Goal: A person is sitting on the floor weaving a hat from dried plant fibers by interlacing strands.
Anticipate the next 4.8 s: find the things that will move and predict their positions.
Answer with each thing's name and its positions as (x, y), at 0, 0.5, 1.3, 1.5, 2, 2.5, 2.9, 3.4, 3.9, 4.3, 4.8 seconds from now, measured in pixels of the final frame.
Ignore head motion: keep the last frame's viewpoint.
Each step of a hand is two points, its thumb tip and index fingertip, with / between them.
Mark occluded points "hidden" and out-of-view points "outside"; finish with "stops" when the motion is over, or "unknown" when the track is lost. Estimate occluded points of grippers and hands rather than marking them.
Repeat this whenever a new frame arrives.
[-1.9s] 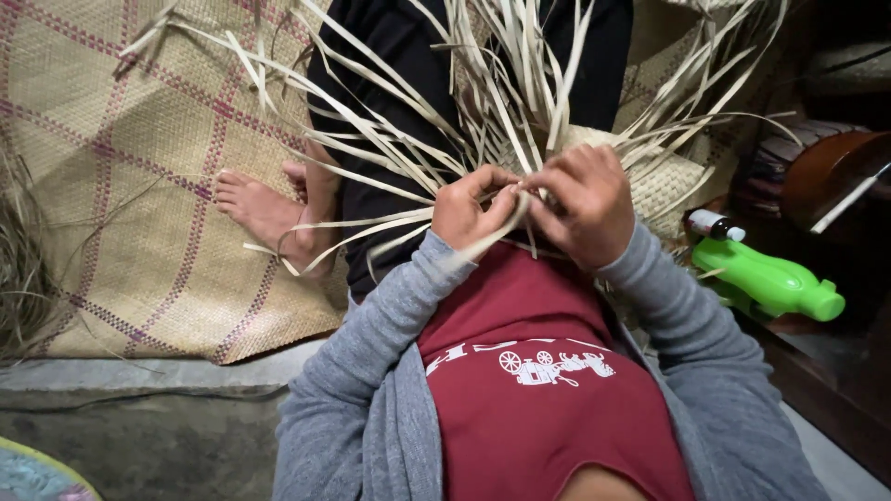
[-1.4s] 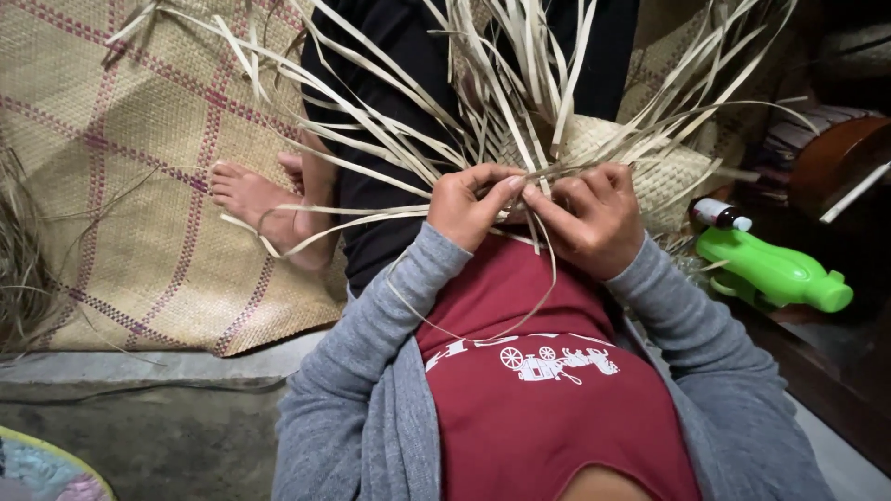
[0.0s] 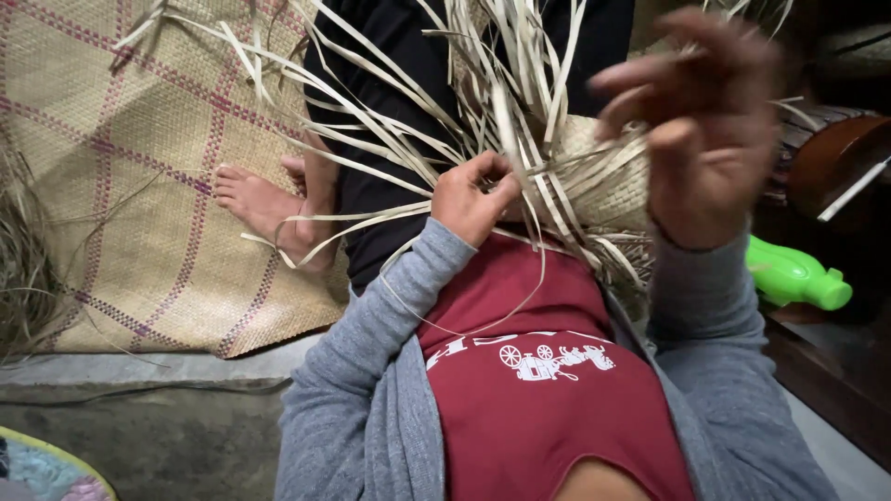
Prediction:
left hand: (514, 183)/(514, 179) (520, 170)/(514, 182) (521, 165)/(517, 177) (512, 162)/(512, 180) (518, 170)/(517, 174) (516, 168)/(510, 180) (522, 170)/(520, 175) (522, 171)/(522, 177) (519, 174)/(521, 178) stops
right hand: (627, 122)/(663, 61) (541, 256)/(537, 254) (608, 159)/(677, 64) (545, 226)/(547, 222) (525, 223)/(535, 227) (530, 220)/(534, 230) (540, 221)/(544, 230) (543, 181)/(541, 176) (533, 175)/(541, 175) (546, 172)/(547, 173) (541, 170)/(550, 169)

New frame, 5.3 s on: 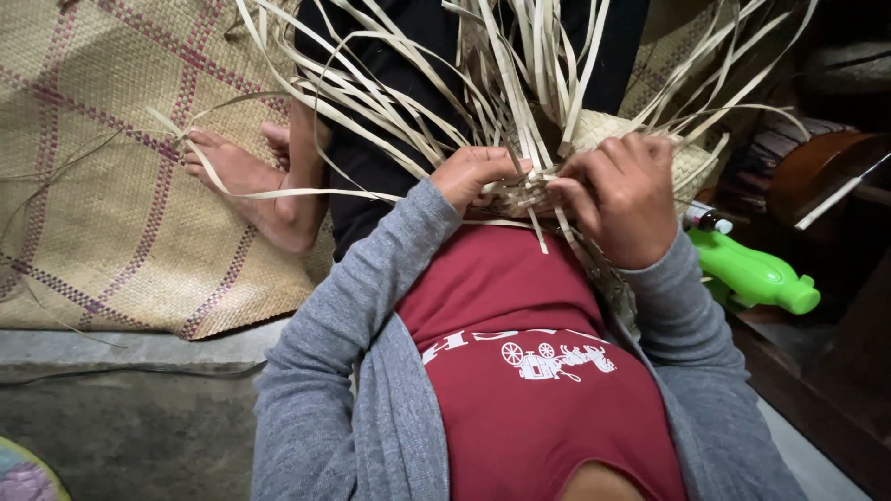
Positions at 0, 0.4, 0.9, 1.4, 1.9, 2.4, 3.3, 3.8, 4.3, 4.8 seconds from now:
partly woven straw hat with loose strands: (567, 159) (567, 158) (564, 156) (568, 156) (566, 157) (566, 159) (563, 156) (575, 161) (573, 182) (563, 179)
left hand: (524, 171)/(521, 178) (523, 169)/(520, 175) (518, 169)/(517, 174) (519, 165)/(518, 169) (523, 165)/(520, 172) (521, 160)/(523, 170) (520, 177)/(521, 174) (526, 178)/(525, 170) (524, 171)/(523, 160) (534, 175)/(533, 165)
right hand: (552, 177)/(570, 170) (544, 179)/(557, 168) (544, 171)/(556, 167) (551, 164)/(555, 162) (534, 161)/(543, 153) (540, 199)/(542, 196) (574, 159)/(586, 134) (556, 169)/(565, 155) (570, 168)/(588, 169) (559, 175)/(572, 170)

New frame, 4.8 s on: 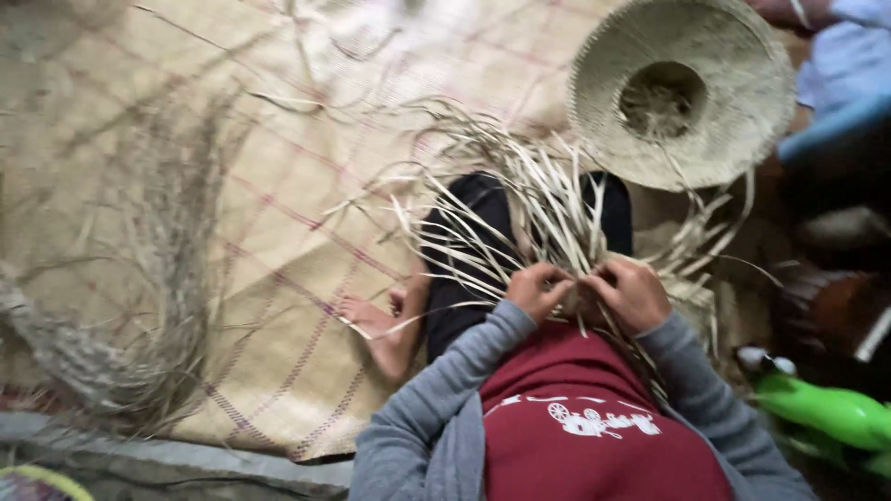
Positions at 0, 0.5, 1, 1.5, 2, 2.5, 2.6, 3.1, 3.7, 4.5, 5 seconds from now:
partly woven straw hat with loose strands: (592, 285) (587, 279) (600, 281) (613, 276) (614, 278) (601, 282) (600, 279) (607, 281) (618, 279) stops
left hand: (570, 285)/(568, 280) (568, 283)/(567, 280) (574, 276)/(565, 274) (567, 277)/(559, 278) (577, 279)/(565, 278) (559, 280)/(552, 281) (560, 278)/(552, 279) (566, 271)/(557, 278) (579, 272)/(565, 275) (580, 273)/(580, 272) (580, 264)/(578, 264)
right hand: (585, 280)/(597, 279) (584, 279)/(587, 278) (586, 272)/(588, 274) (577, 273)/(586, 275) (582, 269)/(591, 274) (577, 270)/(586, 272) (573, 269)/(582, 270) (567, 263)/(574, 267) (592, 266)/(600, 270) stops

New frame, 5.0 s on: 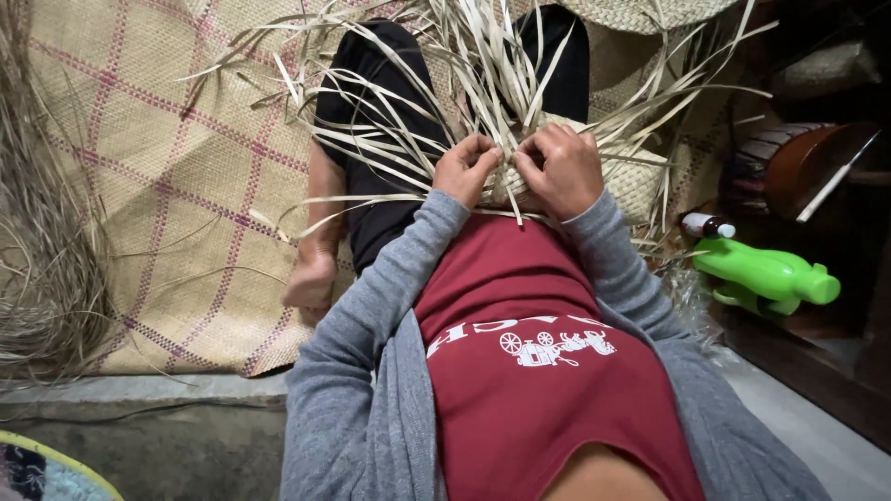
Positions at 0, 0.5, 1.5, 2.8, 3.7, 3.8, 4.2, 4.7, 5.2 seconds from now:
left hand: (501, 152)/(501, 151) (494, 141)/(499, 138) (500, 158)/(503, 158) (516, 181)/(507, 158) (499, 165)/(502, 160) (499, 164)/(501, 160) (500, 165)/(500, 163) (516, 188)/(509, 184) (502, 163)/(504, 160)
right hand: (517, 153)/(526, 154) (521, 152)/(529, 148) (504, 140)/(512, 136) (531, 152)/(543, 140) (520, 160)/(532, 157) (520, 158)/(532, 155) (521, 158)/(531, 156) (523, 156)/(532, 153) (524, 151)/(530, 149)

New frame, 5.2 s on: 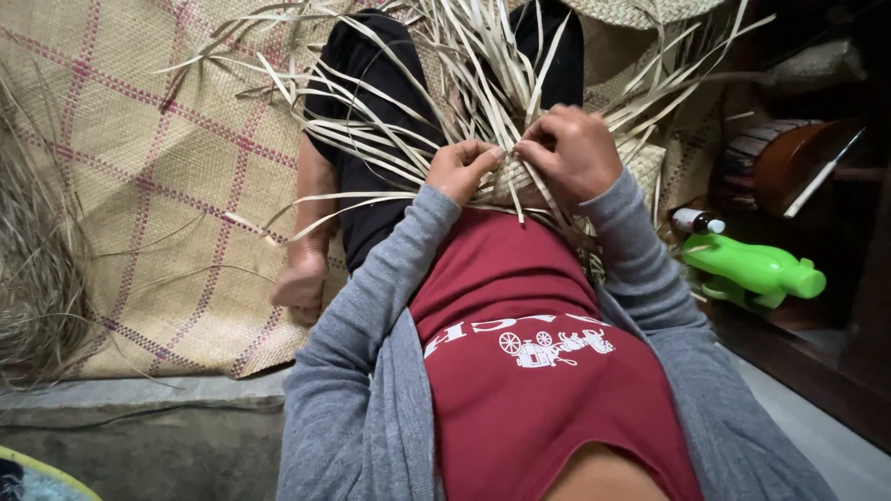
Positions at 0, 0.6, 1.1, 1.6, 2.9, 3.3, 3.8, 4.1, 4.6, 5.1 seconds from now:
right hand: (523, 143)/(529, 141) (540, 144)/(545, 137) (551, 137)/(558, 131) (545, 151)/(559, 142) (510, 146)/(511, 138) (512, 146)/(511, 140) (528, 150)/(536, 138) (530, 153)/(544, 146) (525, 153)/(534, 145) (518, 153)/(529, 151)

